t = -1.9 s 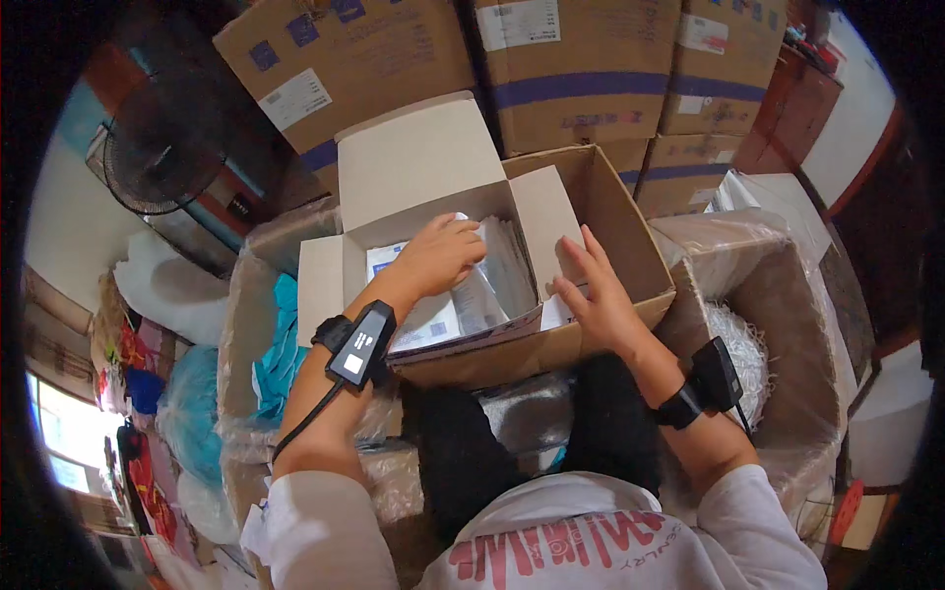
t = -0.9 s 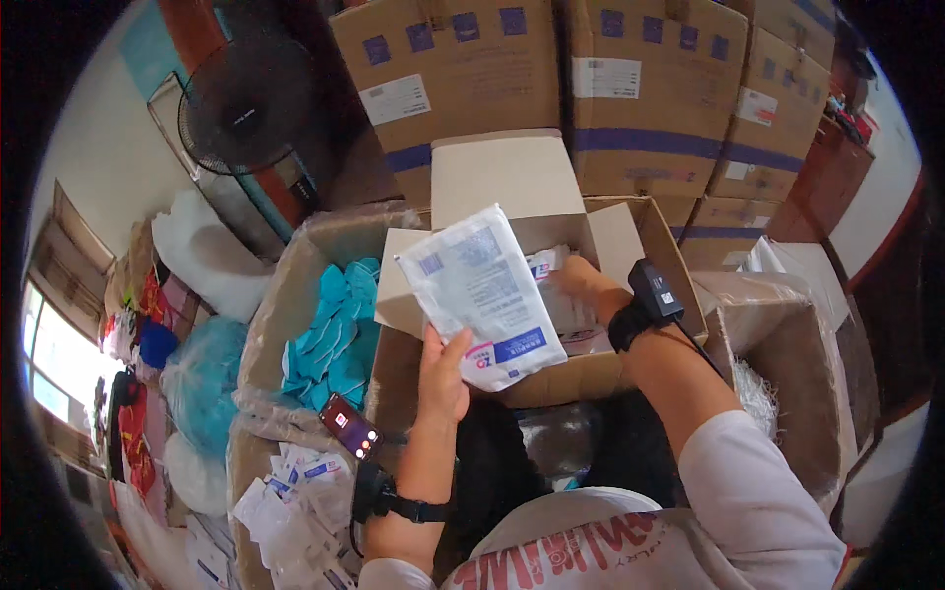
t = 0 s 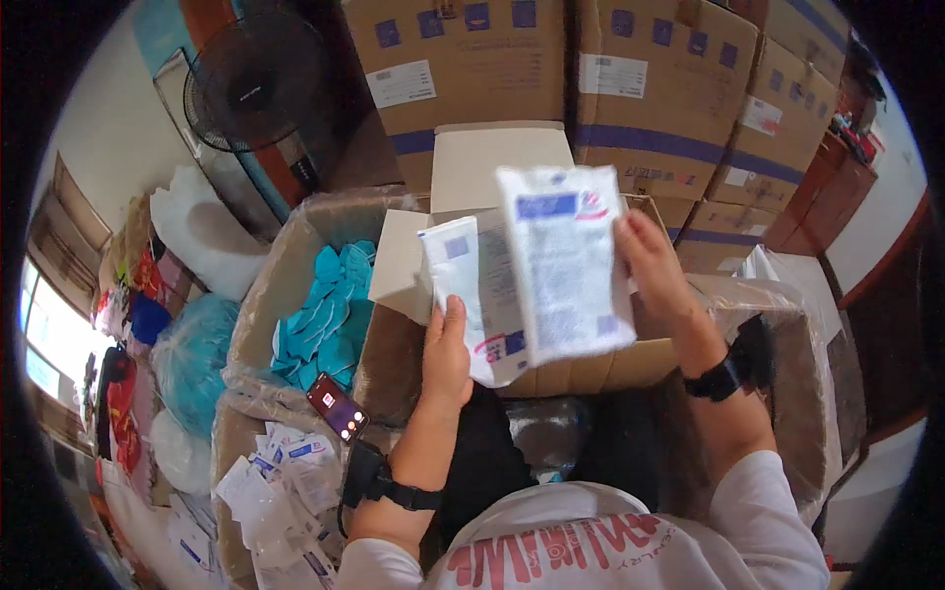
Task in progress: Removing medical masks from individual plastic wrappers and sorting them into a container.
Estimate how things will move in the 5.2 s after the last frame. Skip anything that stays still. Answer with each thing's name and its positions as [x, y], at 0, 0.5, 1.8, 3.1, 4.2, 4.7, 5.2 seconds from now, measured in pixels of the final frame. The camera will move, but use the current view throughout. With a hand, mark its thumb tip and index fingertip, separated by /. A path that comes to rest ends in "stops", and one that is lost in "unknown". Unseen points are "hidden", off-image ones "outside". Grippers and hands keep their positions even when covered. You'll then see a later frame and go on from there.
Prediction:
white and blue mask wrapper: [475, 299] [506, 337] [500, 481] [496, 417] [490, 440] [261, 484] hidden
white and blue mask wrapper: [565, 263] [550, 345] [529, 474] [503, 408] [490, 437] [263, 466] hidden
teal folded mask: hidden hidden hidden [592, 342] [573, 465] [743, 375] [661, 413]
teal folded mask: hidden hidden hidden hidden [519, 410] [726, 258] [598, 321]
white elastic mask straps: hidden hidden hidden [620, 431] hidden [691, 407] [617, 440]
left hand: [451, 299]/[466, 288] [522, 338]/[525, 322] [545, 427]/[541, 436] [475, 356]/[476, 358] [473, 385]/[473, 385] [208, 476]/[209, 472] [267, 418]/[260, 400]
right hand: [617, 221]/[608, 235] [610, 311]/[614, 291] [573, 453]/[574, 446] [645, 326]/[631, 320] [534, 415]/[535, 406] [754, 295]/[735, 319] [662, 336]/[649, 339]

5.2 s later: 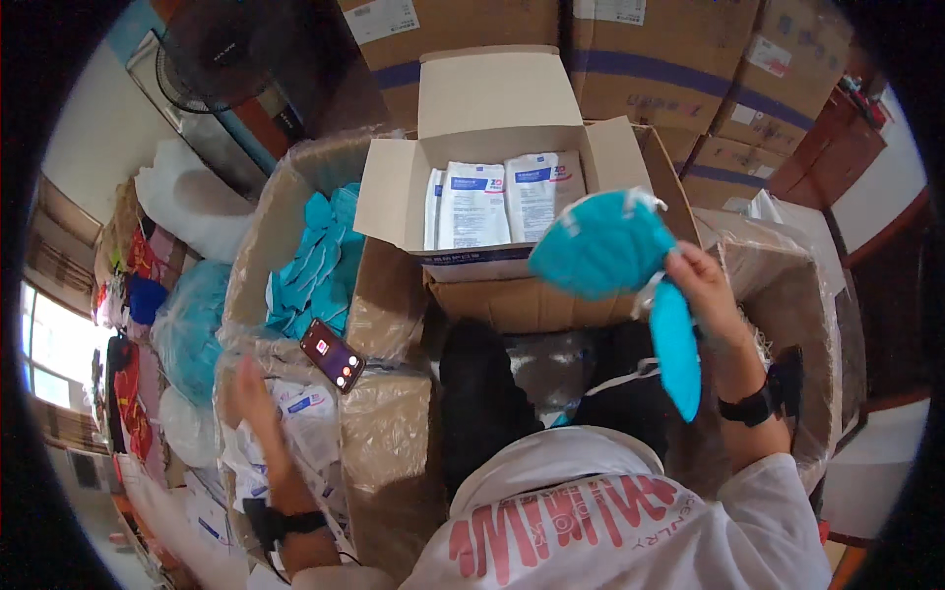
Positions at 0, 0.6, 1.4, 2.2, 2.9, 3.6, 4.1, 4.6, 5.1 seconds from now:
teal folded mask: [675, 347] [678, 375] [612, 314] [634, 325] [610, 310] [585, 322] [574, 323] [556, 370] [476, 323]
teal folded mask: [602, 243] [604, 315] [576, 272] [580, 287] [596, 299] [578, 309] [570, 313] [551, 369] [472, 322]
white elastic mask straps: [628, 376] [641, 369] [659, 359] [584, 343] [605, 355] [620, 364] [604, 352] [574, 395] [537, 316]
left hand: [260, 377]/[252, 360] [595, 304]/[592, 284] [550, 270]/[554, 249] [585, 280]/[575, 235] [600, 312]/[590, 283] [573, 308]/[564, 293] [548, 296]/[545, 286] [602, 289]/[585, 283] [476, 215]/[480, 247]
right hand: [673, 260]/[658, 264] [683, 310]/[671, 281] [640, 282]/[634, 269] [642, 290]/[639, 277] [631, 274]/[631, 266] [616, 283]/[608, 272] [608, 297]/[596, 283] [577, 309]/[566, 297] [591, 348]/[576, 365]

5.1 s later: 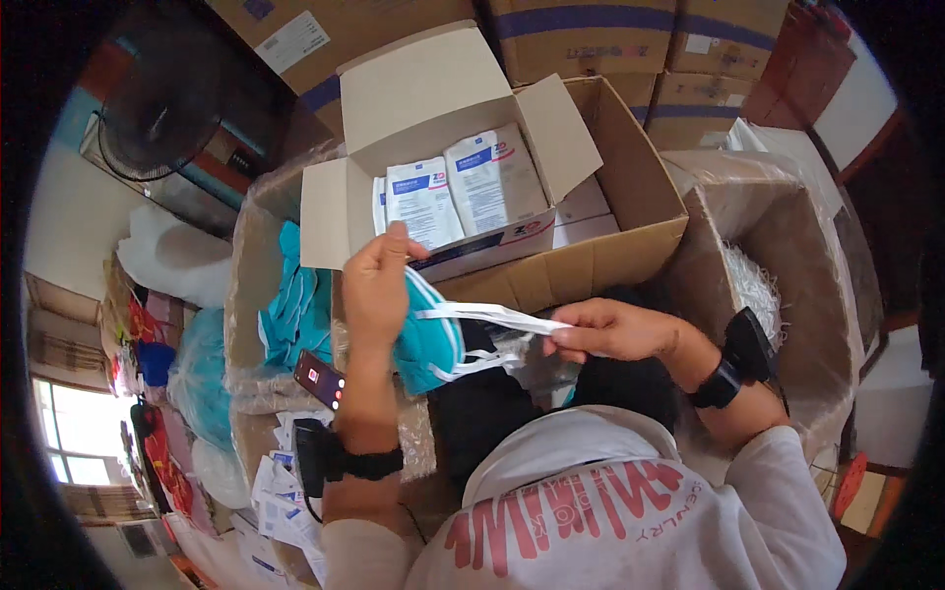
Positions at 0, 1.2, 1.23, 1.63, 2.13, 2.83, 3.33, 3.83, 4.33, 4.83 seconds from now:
teal folded mask: [427, 336] [387, 349] [387, 349] [372, 345] [381, 355] [348, 358] [472, 478] [460, 479] [523, 461] [504, 426]
teal folded mask: [422, 336] [382, 349] [382, 349] [368, 344] [377, 355] [344, 358] [468, 481] [456, 482] hidden hidden
white elastic mask straps: [490, 316] [477, 336] [478, 336] [461, 336] [450, 334] [443, 352] [514, 397] [507, 428] [528, 424] [587, 432]
left hand: [400, 226]/[418, 255] [382, 241]/[397, 267] [381, 240]/[397, 266] [360, 235]/[377, 261] [379, 237]/[396, 263] [345, 267]/[352, 277] [513, 437]/[528, 423] [514, 444]/[508, 448] [539, 431]/[546, 424] [592, 450]/[585, 444]
right hand: [558, 338]/[548, 356] [561, 312]/[566, 351] [560, 316]/[564, 353] [551, 357]/[547, 375] [518, 338]/[505, 337] [527, 378]/[532, 396] [534, 350]/[532, 368] [534, 441]/[540, 436] [551, 432]/[546, 425] [604, 458]/[604, 455]

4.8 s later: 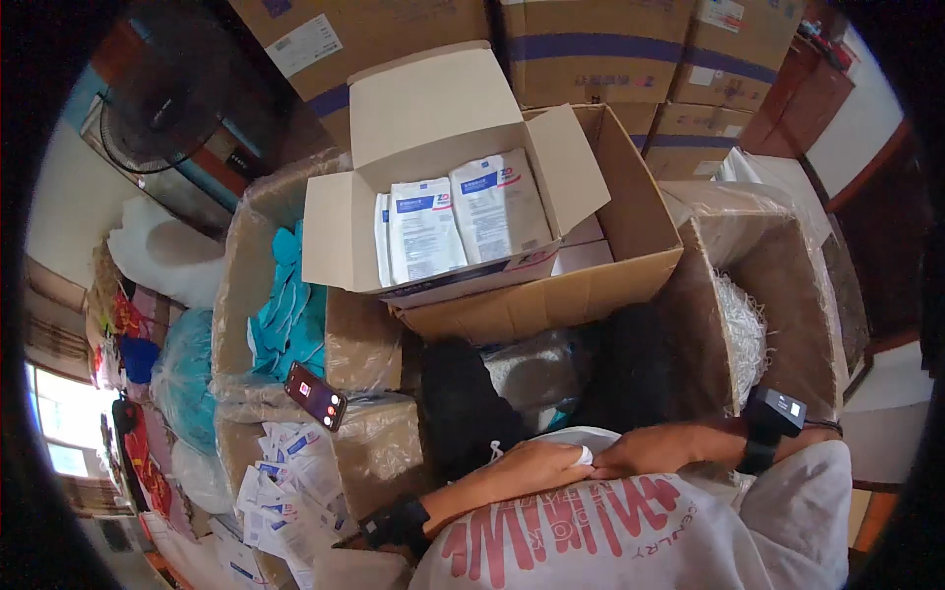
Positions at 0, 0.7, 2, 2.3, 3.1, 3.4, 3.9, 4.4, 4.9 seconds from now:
teal folded mask: [503, 450] [477, 393] [400, 332] [408, 331] [447, 444] [484, 477] [473, 481] [464, 461] [454, 438]
teal folded mask: hidden [449, 408] [376, 358] [383, 356] [433, 448] [474, 480] [466, 485] [456, 464] [445, 441]
white elastic mask straps: [582, 456] [482, 407] [464, 350] [461, 355] [491, 399] [503, 393] [528, 413] [548, 447] [514, 381]
left hand: [586, 473]/[578, 467] [432, 292]/[457, 299] [347, 228]/[370, 225] [345, 227]/[368, 222] [486, 375]/[492, 353] [520, 411]/[529, 413] [527, 437]/[521, 430] [550, 471]/[544, 468] [507, 384]/[487, 370]
right hand: [599, 481]/[597, 478] [604, 312]/[602, 341] [495, 365]/[478, 389] [479, 402]/[459, 420] [543, 412]/[546, 408] [537, 401]/[538, 392] [543, 445]/[545, 442] [651, 458]/[652, 460] [580, 361]/[571, 368]

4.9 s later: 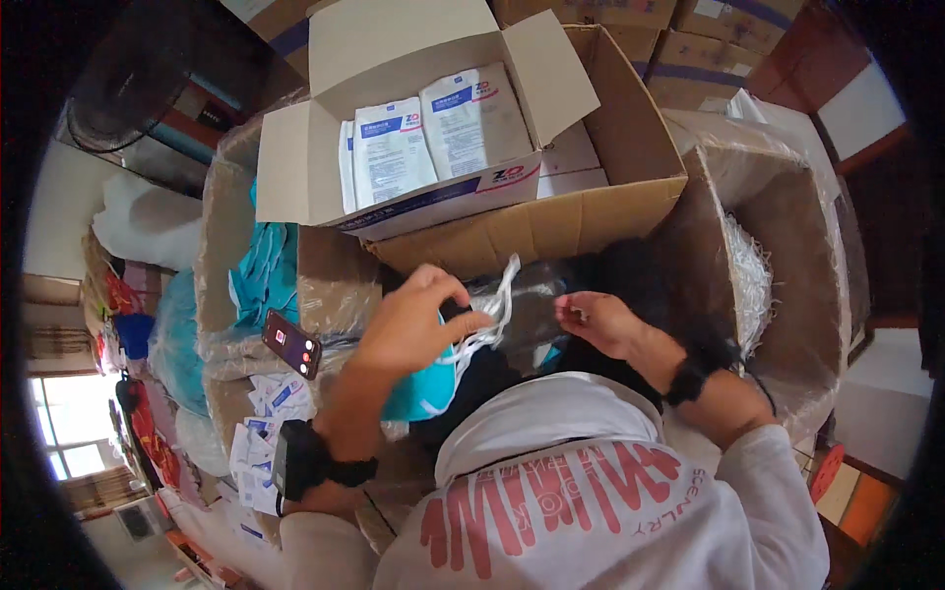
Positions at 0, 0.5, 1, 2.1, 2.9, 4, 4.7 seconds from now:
teal folded mask: [422, 383] [423, 350] [425, 309] [403, 193] [280, 154] hidden hidden
teal folded mask: [413, 388] [412, 354] hidden [394, 205] [276, 165] hidden hidden
white elastic mask straps: [490, 317] [466, 353] hidden [456, 218] [655, 284] hidden hidden
white and blue mask wrappers: [393, 149] [393, 149] [393, 149] [393, 149] [393, 149] [363, 148] [413, 87]
left hand: [481, 321]/[460, 305] [448, 248]/[453, 264] [422, 196]/[431, 219] [316, 72]/[354, 101] [175, 130]/[212, 126] [377, 104]/[386, 108] [392, 83]/[403, 87]
right hand: [570, 295]/[561, 302] [470, 328]/[451, 313] [432, 345]/[446, 338] [494, 235]/[485, 277] [670, 297]/[649, 284] [625, 239]/[625, 230] [641, 291]/[636, 278]

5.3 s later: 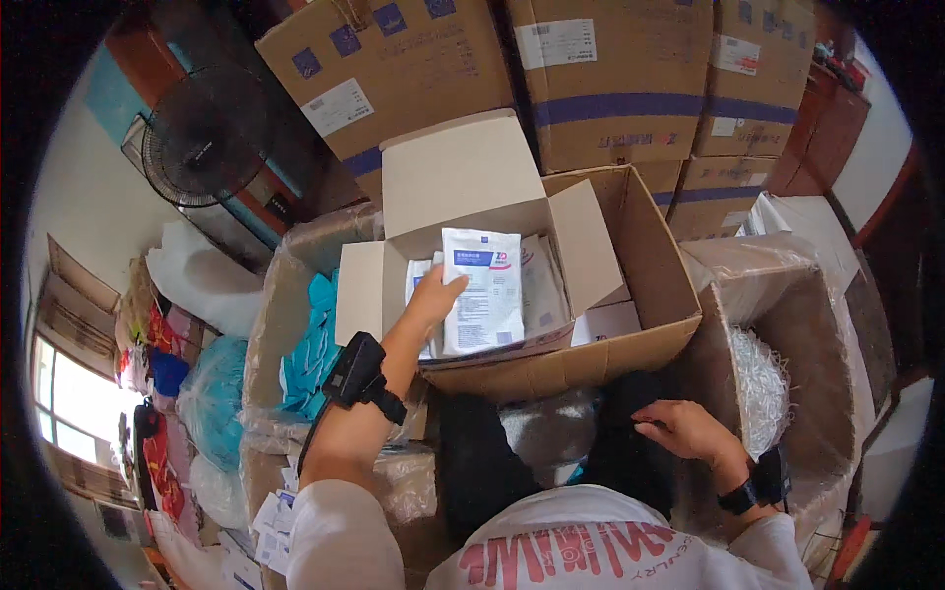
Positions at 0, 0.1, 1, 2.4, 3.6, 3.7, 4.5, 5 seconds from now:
white and blue mask wrappers: [481, 289] [470, 270] [500, 469] [496, 477] [473, 491] [472, 491] [475, 495] [298, 472]
teal folded mask: hidden hidden hidden [511, 450] [577, 485] [576, 488] [578, 489] [687, 401]
left hand: [463, 274]/[461, 268] [450, 258]/[449, 247] [518, 419]/[525, 369] [486, 389]/[491, 389] [485, 429]/[484, 425] [489, 430]/[487, 426] [518, 428]/[520, 422] [239, 471]/[239, 458]
right hand: [643, 430]/[640, 419] [645, 427]/[640, 416] [586, 424]/[581, 402] [551, 527]/[569, 513] [539, 449]/[537, 433] [536, 452]/[532, 436] [553, 456]/[550, 444] [673, 319]/[659, 316]

